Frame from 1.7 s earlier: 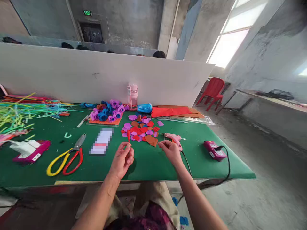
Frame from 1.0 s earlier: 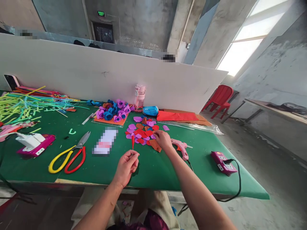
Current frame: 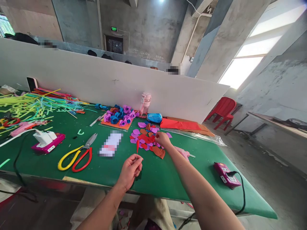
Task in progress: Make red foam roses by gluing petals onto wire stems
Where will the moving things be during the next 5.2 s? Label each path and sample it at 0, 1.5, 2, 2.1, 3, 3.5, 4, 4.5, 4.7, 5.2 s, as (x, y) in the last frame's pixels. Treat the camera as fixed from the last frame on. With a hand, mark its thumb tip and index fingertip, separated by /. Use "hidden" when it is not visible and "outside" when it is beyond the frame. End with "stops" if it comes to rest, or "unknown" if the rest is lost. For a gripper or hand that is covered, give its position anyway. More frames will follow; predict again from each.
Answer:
wire stem with red rosebud: (138, 147) (140, 144) (139, 144) (139, 144) (138, 143) (133, 141) (147, 141) hidden hidden hidden
red foam petal: hidden (155, 159) (154, 160) (154, 161) (151, 157) (149, 159) (154, 163) (150, 166) stops
pink hot glue gun: (184, 153) (184, 153) (184, 153) (184, 153) (184, 153) (184, 153) (184, 153) (185, 155) (189, 154) (177, 166)
left hand: (143, 158)/(141, 161) (152, 159)/(150, 162) (151, 157)/(149, 160) (151, 158)/(149, 160) (152, 158)/(149, 159) (147, 156)/(142, 156) (157, 159)/(152, 159) (152, 162)/(149, 163) (151, 161)/(149, 163) (148, 163)/(148, 164)
right hand: (157, 139)/(156, 138) (157, 158)/(156, 163) (156, 159)/(156, 165) (156, 160)/(156, 165) (154, 158)/(153, 158) (163, 146)/(162, 144) (160, 159)/(161, 160) (185, 159)/(189, 165) (191, 161)/(191, 163) (178, 173)/(175, 175)

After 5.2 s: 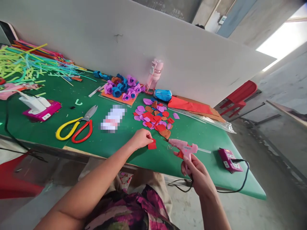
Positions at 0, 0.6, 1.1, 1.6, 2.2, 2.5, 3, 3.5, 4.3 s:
pink hot glue gun: (184, 149) (169, 151) (168, 151) (167, 150) (166, 150) (166, 150) (168, 150) (170, 150) (173, 150)
right hand: (185, 155)/(180, 156) (169, 160)/(167, 157) (168, 160)/(167, 157) (168, 159)/(167, 160) (168, 159)/(167, 160) (168, 158)/(167, 159) (170, 159)/(170, 161) (173, 158)/(173, 161) (176, 158)/(175, 161)

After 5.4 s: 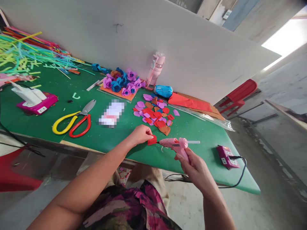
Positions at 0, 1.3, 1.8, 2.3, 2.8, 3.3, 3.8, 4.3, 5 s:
red foam petal: (152, 141) (153, 141) (153, 141) (152, 141) (152, 140) (154, 140) (153, 137) (151, 133) (160, 118)
pink hot glue gun: (177, 145) (171, 146) (174, 145) (179, 146) (168, 146) (177, 146) (180, 144) (176, 140) (190, 127)
left hand: (152, 137)/(151, 139) (152, 137)/(152, 138) (152, 137)/(152, 138) (152, 138)/(152, 139) (152, 138)/(152, 139) (152, 138)/(151, 139) (155, 133)/(151, 133) (154, 131)/(149, 130) (163, 116)/(157, 116)
right hand: (179, 154)/(177, 157) (172, 154)/(171, 155) (175, 154)/(175, 155) (179, 154)/(177, 158) (169, 154)/(168, 158) (176, 154)/(175, 158) (183, 149)/(178, 149) (179, 145)/(176, 148) (190, 120)/(189, 122)

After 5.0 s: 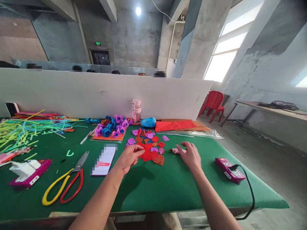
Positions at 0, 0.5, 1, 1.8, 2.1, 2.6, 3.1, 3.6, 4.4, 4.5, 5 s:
wire stem with red rosebud: (139, 135) (144, 130) (143, 130) (145, 147) (146, 147) (147, 141) (148, 137) (145, 135) (144, 130) (144, 127) (152, 136)
red foam petal: (146, 154) (147, 143) (151, 143) (147, 149) (146, 152) (148, 145) (151, 140) (153, 138) (160, 135) (158, 136) (157, 138)
left hand: (147, 151)/(144, 152) (146, 141)/(144, 142) (143, 137)/(143, 140) (143, 154)/(145, 154) (144, 150)/(144, 150) (145, 144)/(145, 143) (152, 151)/(150, 146) (151, 148)/(147, 147) (145, 139)/(145, 140) (144, 138)/(144, 139) (152, 143)/(150, 146)
right hand: (176, 146)/(177, 146) (148, 139)/(147, 146) (158, 136)/(154, 139) (165, 137)/(162, 137) (151, 145)/(148, 146) (152, 143)/(151, 144) (155, 140)/(156, 140) (158, 139)/(158, 139) (165, 136)/(165, 136) (162, 137)/(162, 137) (160, 136)/(159, 138)

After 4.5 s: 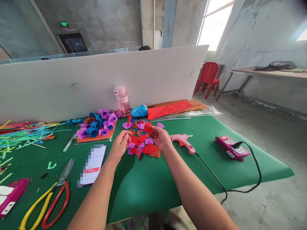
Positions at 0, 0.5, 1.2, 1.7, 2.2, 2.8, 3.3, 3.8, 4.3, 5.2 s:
wire stem with red rosebud: (129, 121) (141, 130) (142, 131) (142, 132) (141, 132) (141, 133) (139, 131) (138, 131) (138, 131) (141, 132)
red foam petal: (148, 128) (146, 131) (146, 132) (146, 131) (145, 132) (145, 132) (143, 131) (142, 131) (142, 131) (144, 133)
left hand: (131, 134)/(133, 135) (141, 138)/(140, 142) (144, 141)/(142, 144) (144, 142)/(141, 144) (144, 141)/(142, 145) (144, 142)/(141, 145) (142, 141)/(139, 144) (142, 140)/(140, 143) (141, 140)/(140, 143) (144, 141)/(141, 145)
right hand: (153, 128)/(153, 128) (149, 129)/(149, 131) (148, 130)/(149, 132) (148, 130)/(148, 132) (147, 130)/(148, 132) (147, 130)/(148, 132) (144, 134)/(146, 132) (137, 138)/(140, 131) (138, 138)/(139, 131) (145, 130)/(143, 132)

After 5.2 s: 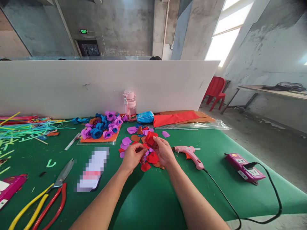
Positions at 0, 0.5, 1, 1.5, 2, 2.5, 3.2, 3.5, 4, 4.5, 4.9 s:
wire stem with red rosebud: (148, 138) (149, 138) (149, 138) (145, 135) (141, 137) (139, 140) (140, 139) (139, 140) stops
red foam petal: (152, 139) (152, 139) (152, 139) (148, 135) (144, 137) (143, 141) (143, 140) (140, 140) stops
left hand: (151, 148)/(147, 152) (151, 149)/(147, 153) (151, 149)/(148, 153) (148, 145)/(145, 149) (139, 141)/(140, 142) (140, 143)/(142, 141) (141, 143)/(141, 140) stops
right hand: (153, 136)/(150, 138) (153, 136)/(150, 137) (154, 135)/(149, 137) (145, 143)/(147, 137) (143, 146)/(145, 139) (143, 148)/(143, 140) (143, 148)/(144, 141) (142, 148)/(144, 143) (141, 147)/(142, 148) stops

